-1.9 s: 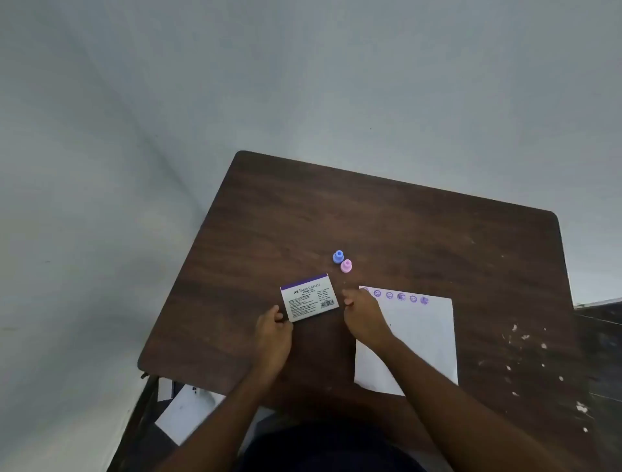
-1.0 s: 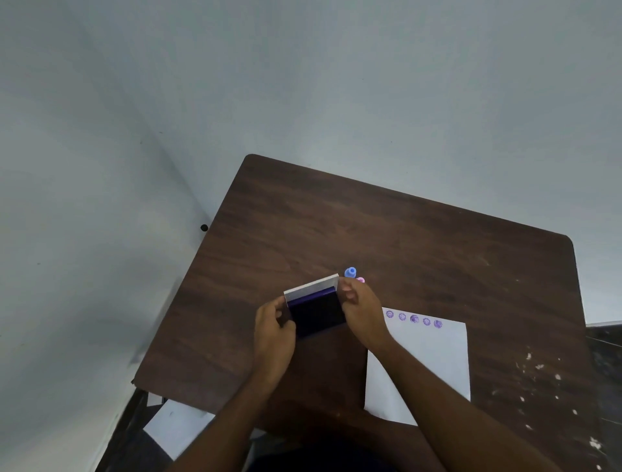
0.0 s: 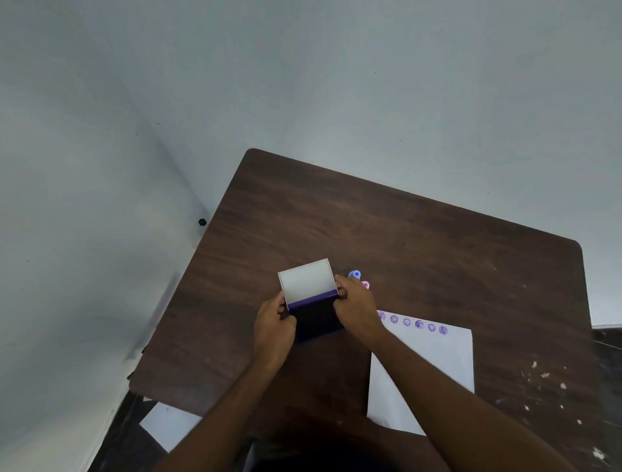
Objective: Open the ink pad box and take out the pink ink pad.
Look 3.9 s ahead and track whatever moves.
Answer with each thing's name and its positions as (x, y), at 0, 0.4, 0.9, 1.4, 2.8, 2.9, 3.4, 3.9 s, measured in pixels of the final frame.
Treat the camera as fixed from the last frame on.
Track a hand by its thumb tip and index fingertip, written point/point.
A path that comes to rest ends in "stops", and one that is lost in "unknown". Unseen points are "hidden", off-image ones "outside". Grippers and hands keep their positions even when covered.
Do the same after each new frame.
pink stamp: (365, 285) (365, 285) (365, 285) (363, 287) (388, 311) (389, 311) (390, 315) (399, 317)
left hand: (288, 318)/(287, 291) (288, 318)/(287, 292) (301, 309)/(308, 294) (307, 311)/(315, 298) (386, 313)/(374, 301) (390, 314)/(378, 301) (389, 318)/(376, 306) (379, 321)/(379, 300)
right hand: (337, 299)/(333, 283) (337, 299)/(330, 284) (365, 287)/(372, 286) (359, 286)/(365, 288) (392, 308)/(382, 309) (394, 307)/(382, 308) (395, 311)/(385, 311) (405, 317)/(393, 313)

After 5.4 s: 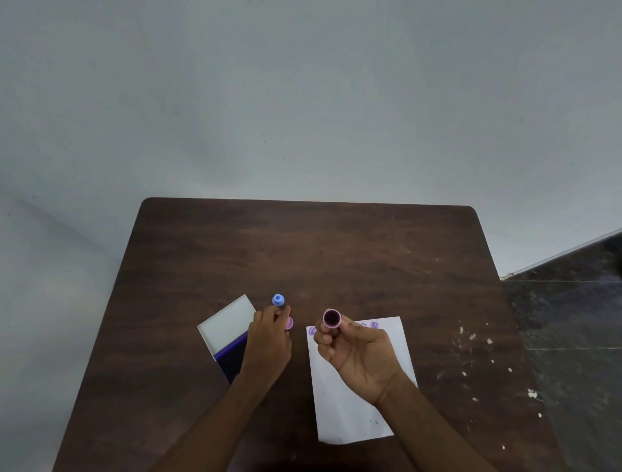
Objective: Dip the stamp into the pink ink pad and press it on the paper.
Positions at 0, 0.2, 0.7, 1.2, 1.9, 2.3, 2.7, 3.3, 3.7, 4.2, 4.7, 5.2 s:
pink stamp: (331, 318) (330, 319) (311, 334) (295, 346) (258, 346) (250, 354) (252, 354) (252, 354) (253, 354) (283, 333) (324, 330) (375, 338)
left hand: (289, 327)/(286, 310) (299, 322)/(297, 311) (322, 344)/(306, 323) (302, 358)/(280, 333) (248, 385)/(218, 348) (256, 371)/(230, 340) (255, 373)/(229, 341) (255, 373)/(228, 343) (256, 373)/(228, 342) (258, 372)/(228, 329) (282, 343)/(260, 316) (327, 343)/(324, 326)
right hand: (333, 323)/(320, 316) (332, 323)/(318, 317) (316, 333)/(296, 325) (298, 346)/(278, 339) (254, 339)/(264, 347) (241, 359)/(256, 349) (245, 361)/(259, 345) (243, 361)/(258, 344) (243, 363)/(260, 341) (284, 337)/(278, 335) (322, 329)/(308, 328) (375, 337)/(368, 342)

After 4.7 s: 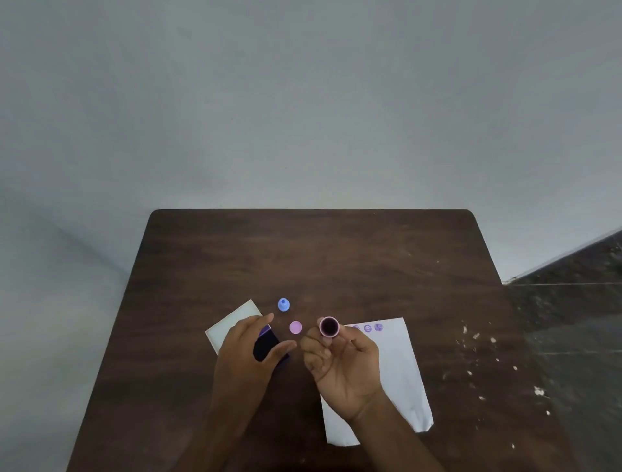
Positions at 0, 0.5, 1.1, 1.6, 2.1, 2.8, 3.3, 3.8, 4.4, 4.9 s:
pink stamp: (329, 327) (379, 337) (394, 323) (394, 325) (392, 324) (390, 325) (391, 324) (391, 324) (410, 324) (366, 325)
left hand: (289, 344)/(267, 318) (333, 344)/(329, 328) (392, 343)/(378, 322) (389, 338)/(377, 321) (389, 338)/(376, 321) (390, 342)/(376, 322) (390, 340)/(377, 320) (391, 339)/(376, 320) (390, 337)/(377, 314) (333, 341)/(322, 327)
right hand: (327, 326)/(314, 326) (378, 335)/(373, 342) (388, 321)/(395, 325) (388, 325)/(393, 327) (386, 324)/(392, 326) (383, 322)/(389, 324) (383, 323)/(390, 324) (384, 323)/(390, 325) (404, 320)/(405, 324) (374, 325)/(369, 322)

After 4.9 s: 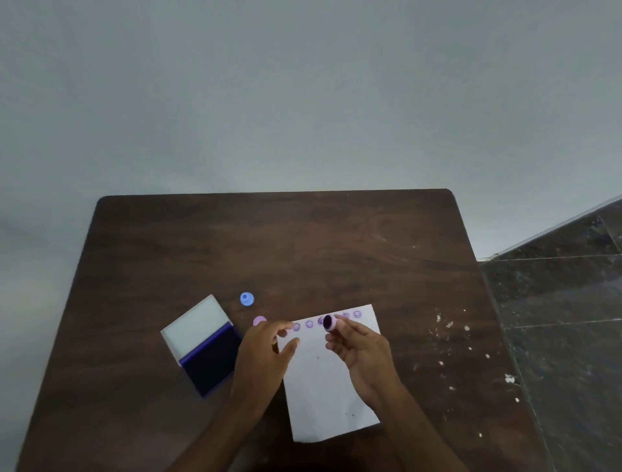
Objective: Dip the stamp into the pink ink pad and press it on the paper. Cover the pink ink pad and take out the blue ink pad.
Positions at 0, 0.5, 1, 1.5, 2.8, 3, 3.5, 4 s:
pink stamp: (329, 322) (285, 324) (285, 321) (271, 322) (262, 329) (262, 329) (260, 322) (257, 313)
left hand: (298, 338)/(286, 322) (255, 331)/(241, 312) (261, 322)/(252, 317) (257, 328)/(251, 322) (254, 337)/(244, 331) (254, 329)/(246, 326) (252, 337)/(240, 312) (230, 335)/(221, 315)
right hand: (338, 323)/(333, 319) (289, 330)/(283, 327) (290, 327)/(283, 323) (279, 323)/(271, 321) (261, 328)/(258, 322) (262, 327)/(258, 322) (265, 320)/(262, 315) (256, 310)/(264, 305)

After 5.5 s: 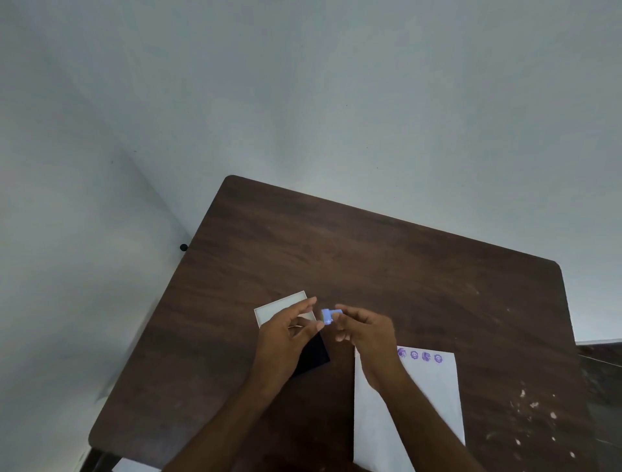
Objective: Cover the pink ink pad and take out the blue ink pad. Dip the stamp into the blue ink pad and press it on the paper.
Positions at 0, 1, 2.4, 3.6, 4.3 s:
blue stamp: (332, 315) (333, 326) (288, 352) (293, 343) (300, 330)
blue stamp cap: (325, 316) (304, 324) (256, 365) stops
left hand: (320, 321)/(315, 300) (305, 332)/(304, 315) (296, 374)/(280, 341) (301, 356)/(289, 325) (305, 340)/(296, 319)
right hand: (335, 314)/(335, 308) (339, 324)/(331, 321) (296, 355)/(281, 349) (300, 346)/(284, 334) (305, 334)/(291, 323)

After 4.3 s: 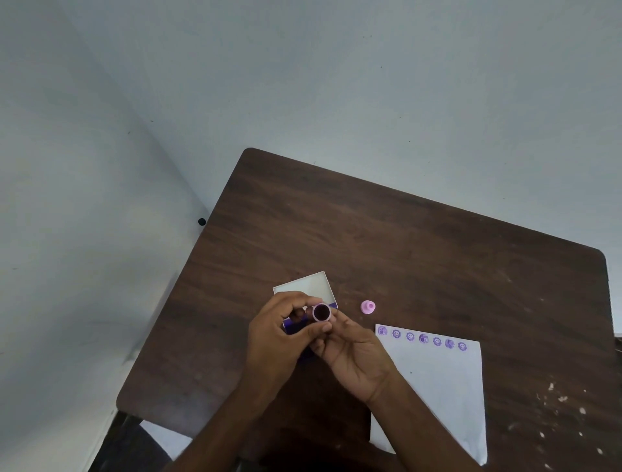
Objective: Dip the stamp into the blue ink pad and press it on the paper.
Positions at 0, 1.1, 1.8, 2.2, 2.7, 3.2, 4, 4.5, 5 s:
blue stamp: (322, 312) (317, 332) (317, 335) (317, 335) (316, 334) (387, 340) (485, 362) (496, 357) (479, 351)
left hand: (328, 323)/(318, 301) (314, 347)/(304, 323) (316, 364)/(296, 314) (315, 368)/(295, 320) (314, 361)/(297, 316) (339, 362)/(326, 324) (465, 368)/(457, 343) (476, 362)/(466, 338) (478, 359)/(463, 338)
right hand: (326, 317)/(311, 305) (322, 329)/(313, 328) (310, 348)/(321, 328) (308, 344)/(318, 327) (307, 344)/(319, 322) (394, 348)/(381, 339) (490, 367)/(474, 356) (493, 353)/(495, 360) (474, 351)/(479, 355)

